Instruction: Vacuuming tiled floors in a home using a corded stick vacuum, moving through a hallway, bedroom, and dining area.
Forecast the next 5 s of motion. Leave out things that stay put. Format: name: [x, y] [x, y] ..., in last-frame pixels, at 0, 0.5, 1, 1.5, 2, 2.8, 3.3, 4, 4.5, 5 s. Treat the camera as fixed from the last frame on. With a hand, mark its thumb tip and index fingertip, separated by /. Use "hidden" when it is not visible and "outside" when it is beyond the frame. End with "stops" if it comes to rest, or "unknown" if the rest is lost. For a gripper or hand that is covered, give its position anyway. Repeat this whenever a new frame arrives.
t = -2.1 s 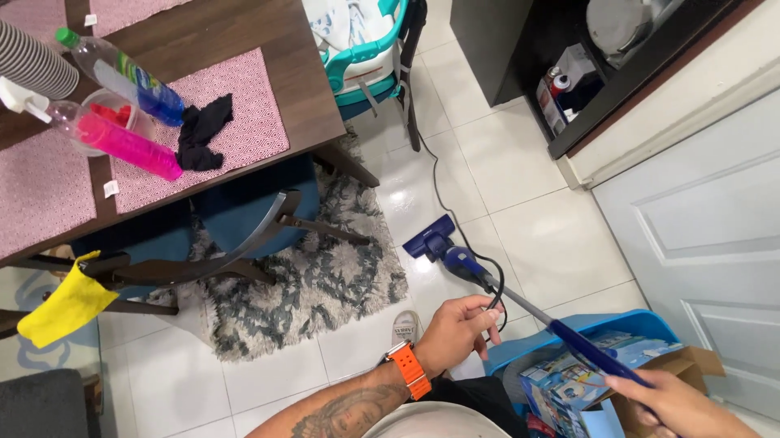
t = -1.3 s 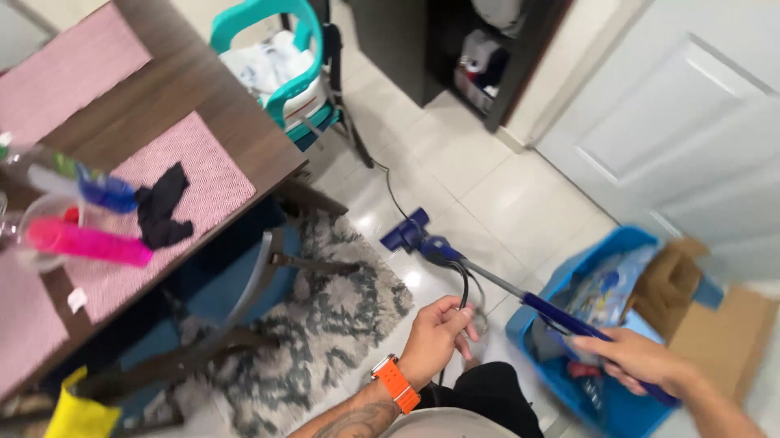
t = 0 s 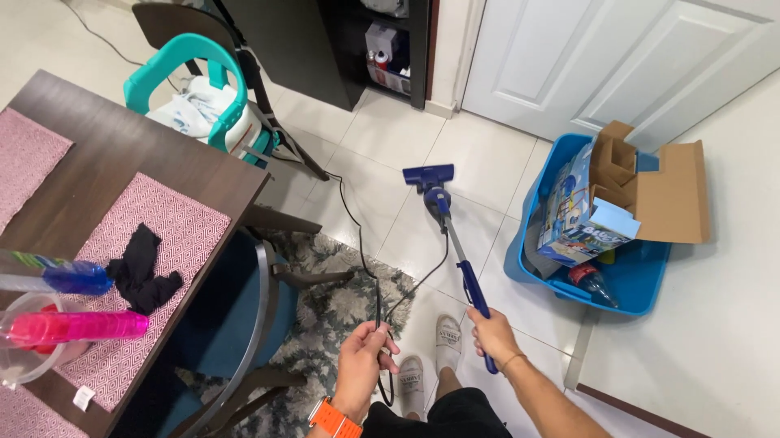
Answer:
blue stick vacuum: [456, 241] [453, 296] [472, 237] [467, 173] [492, 242] [489, 210] [497, 230] [486, 381] outside [471, 417]
black power cord: [378, 304] [362, 311] [377, 288] [388, 241] [389, 244] [367, 265] [366, 275] [366, 341] [347, 412] [333, 399]
left hand: [383, 326]/[391, 331] [369, 331]/[374, 337] [382, 310]/[389, 312] [391, 263]/[398, 266] [394, 258]/[398, 267] [365, 283]/[371, 290] [370, 295]/[372, 304] [364, 361]/[369, 365] [352, 430]/outside [337, 417]/[339, 423]
right hand: [468, 306]/[469, 318] [462, 362]/[467, 371] [489, 311]/[494, 319] [480, 223]/[483, 238] [544, 311]/[542, 318] [470, 266]/[470, 275] [488, 293]/[489, 299] outside outside outside

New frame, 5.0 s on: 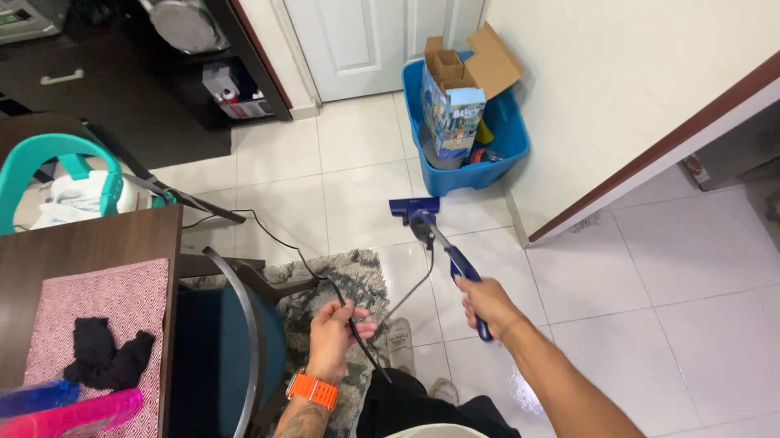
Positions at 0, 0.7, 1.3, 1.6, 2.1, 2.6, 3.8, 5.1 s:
blue stick vacuum: [441, 241] [449, 268] [473, 267] [488, 320] [483, 267] [517, 324] [545, 246] [557, 257]
black power cord: [338, 293] [346, 289] [358, 286] [377, 292] [372, 295] [391, 289] [389, 263] [446, 302]
left hand: [349, 304]/[353, 306] [358, 304]/[362, 306] [368, 302]/[372, 304] [388, 309]/[388, 310] [381, 315]/[384, 313] [402, 306]/[403, 306] [400, 284]/[405, 282] [471, 312]/[471, 312]
right hand: [456, 279]/[464, 293] [472, 321]/[477, 337] [507, 325]/[515, 340] [515, 396]/[520, 405] [503, 341]/[501, 346] [535, 419]/[533, 423] [592, 303]/[593, 313] [666, 289]/[671, 291]

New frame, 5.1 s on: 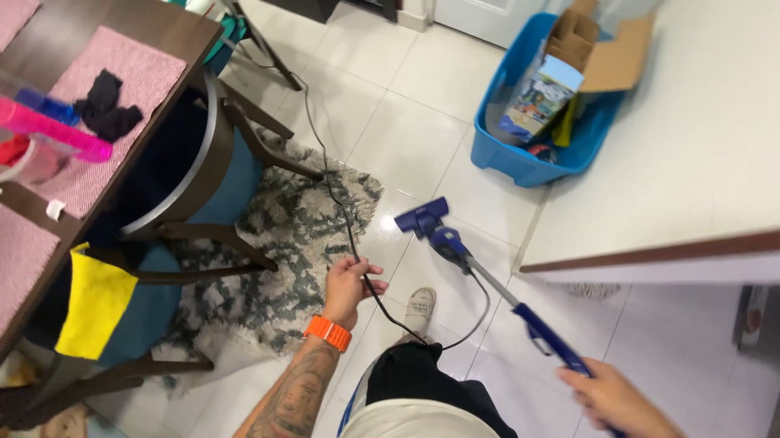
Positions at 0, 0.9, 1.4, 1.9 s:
blue stick vacuum: [491, 281] [553, 329] [550, 368] [513, 410]
black power cord: [351, 241] [443, 326] [516, 385] outside
left hand: [366, 264]/[366, 264] [461, 358]/[471, 363] [547, 421]/[554, 417] outside
right hand: [557, 374]/[562, 380] [657, 388]/[678, 393] [663, 411]/[680, 412] outside

